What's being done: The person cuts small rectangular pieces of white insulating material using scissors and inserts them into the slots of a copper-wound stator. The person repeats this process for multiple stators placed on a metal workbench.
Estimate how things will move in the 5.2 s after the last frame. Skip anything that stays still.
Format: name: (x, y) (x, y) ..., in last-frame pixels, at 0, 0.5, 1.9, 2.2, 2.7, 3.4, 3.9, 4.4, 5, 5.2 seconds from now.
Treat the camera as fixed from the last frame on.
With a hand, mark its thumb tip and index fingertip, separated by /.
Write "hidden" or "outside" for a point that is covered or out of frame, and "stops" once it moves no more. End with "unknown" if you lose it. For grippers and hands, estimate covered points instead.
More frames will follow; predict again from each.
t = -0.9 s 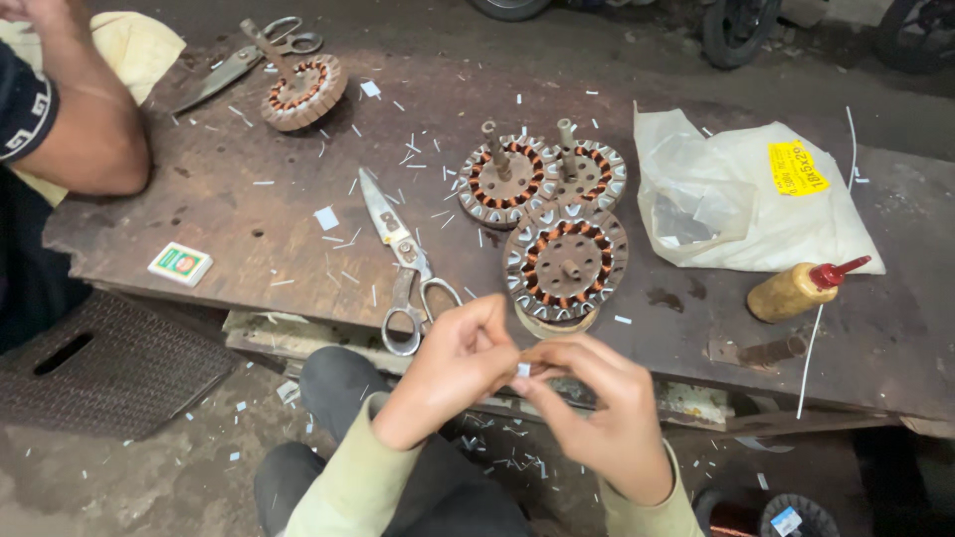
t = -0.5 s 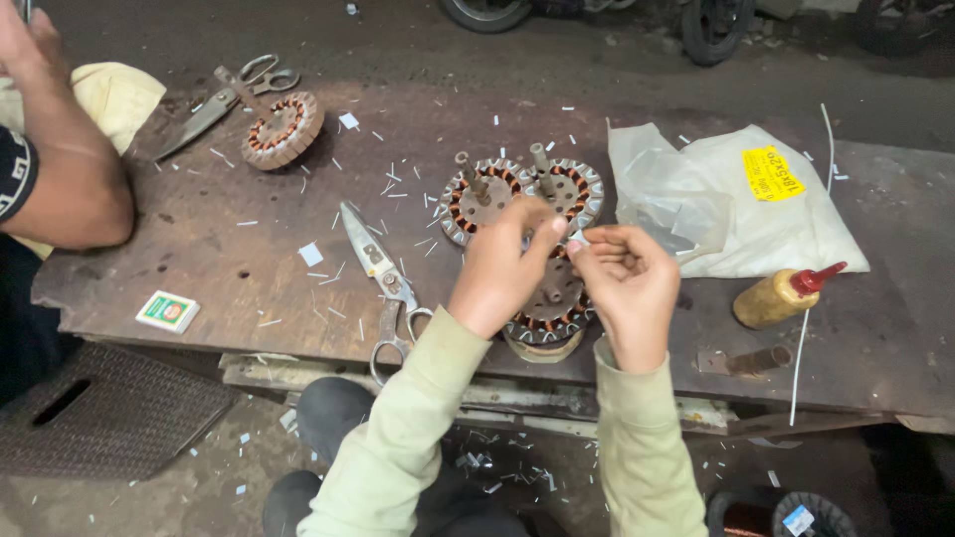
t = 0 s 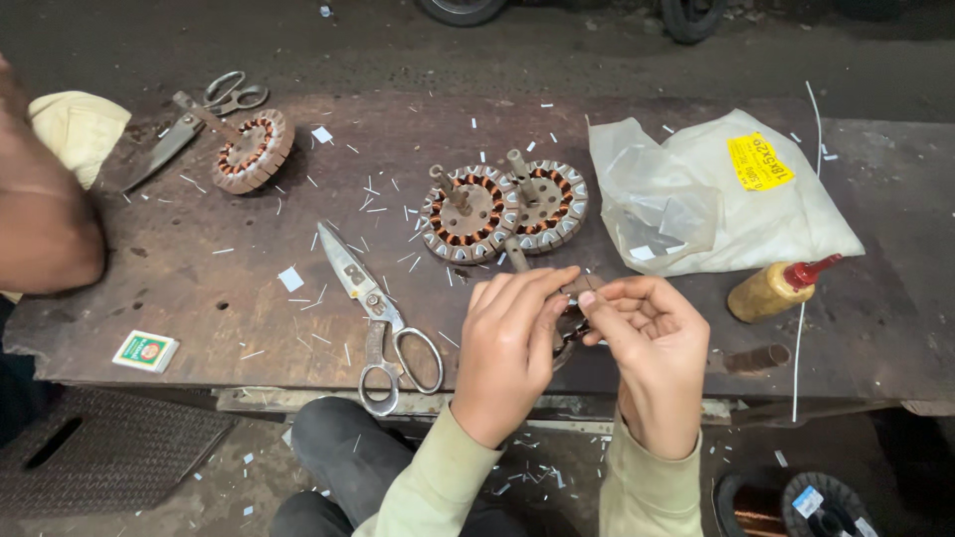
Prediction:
copper-wound stator with shaft: (566, 313) (570, 312) (551, 341) (519, 313) (518, 305) (541, 303) stops
large silver scissors: (375, 303) (375, 303) (375, 303) (375, 303) (375, 303) (375, 303) (374, 321) (422, 402) (435, 429) (438, 428)
small folded white insulation piece: (575, 300) (589, 307) (564, 319) (567, 304) hidden hidden hidden hidden hidden hidden
square white insulation piece: (291, 279) (291, 279) (291, 279) (291, 279) (291, 279) (291, 279) (305, 332) (321, 395) (386, 390) (391, 393)
left hand: (561, 303)/(571, 273) (584, 315)/(569, 278) (527, 368)/(526, 328) (501, 317)/(498, 285) (471, 288)/(466, 270) (350, 299)/(336, 279) (305, 288)/(288, 271) (329, 401)/(319, 380) (394, 394)/(389, 377) (399, 399)/(395, 380)
right hand: (590, 300)/(602, 290) (600, 314)/(606, 279) (598, 332)/(585, 299) (595, 280)/(565, 272) (503, 242)/(510, 237) (430, 342)/(438, 328) (377, 403)/(396, 369) (412, 469)/(428, 469) (414, 483)/(435, 477) (410, 481)/(441, 478)

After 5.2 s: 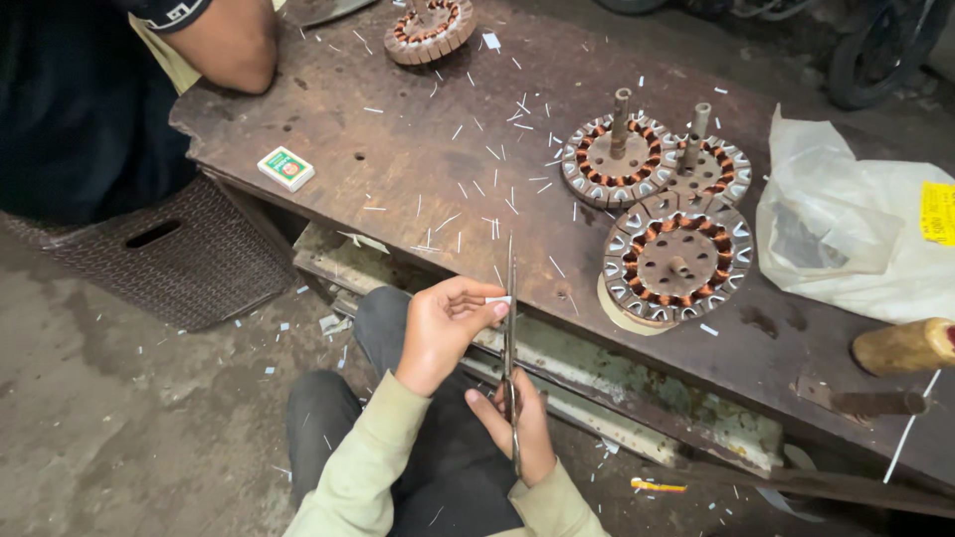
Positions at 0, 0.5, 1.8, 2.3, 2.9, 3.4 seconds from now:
large silver scissors: (509, 358) (505, 364) (501, 410) (503, 426) (511, 431) (512, 443)
square white insulation piece: (497, 301) (492, 302) (442, 341) (406, 355) (404, 383) (413, 352)
left hand: (501, 310)/(500, 293) (495, 311)/(492, 295) (440, 328)/(433, 294) (422, 359)/(411, 298) (443, 361)/(443, 344) (445, 340)/(432, 313)
right hand: (471, 395)/(500, 403) (475, 394)/(498, 409) (515, 515)/(510, 485) (516, 517)/(509, 496) (544, 524)/(515, 507) outside/(515, 520)

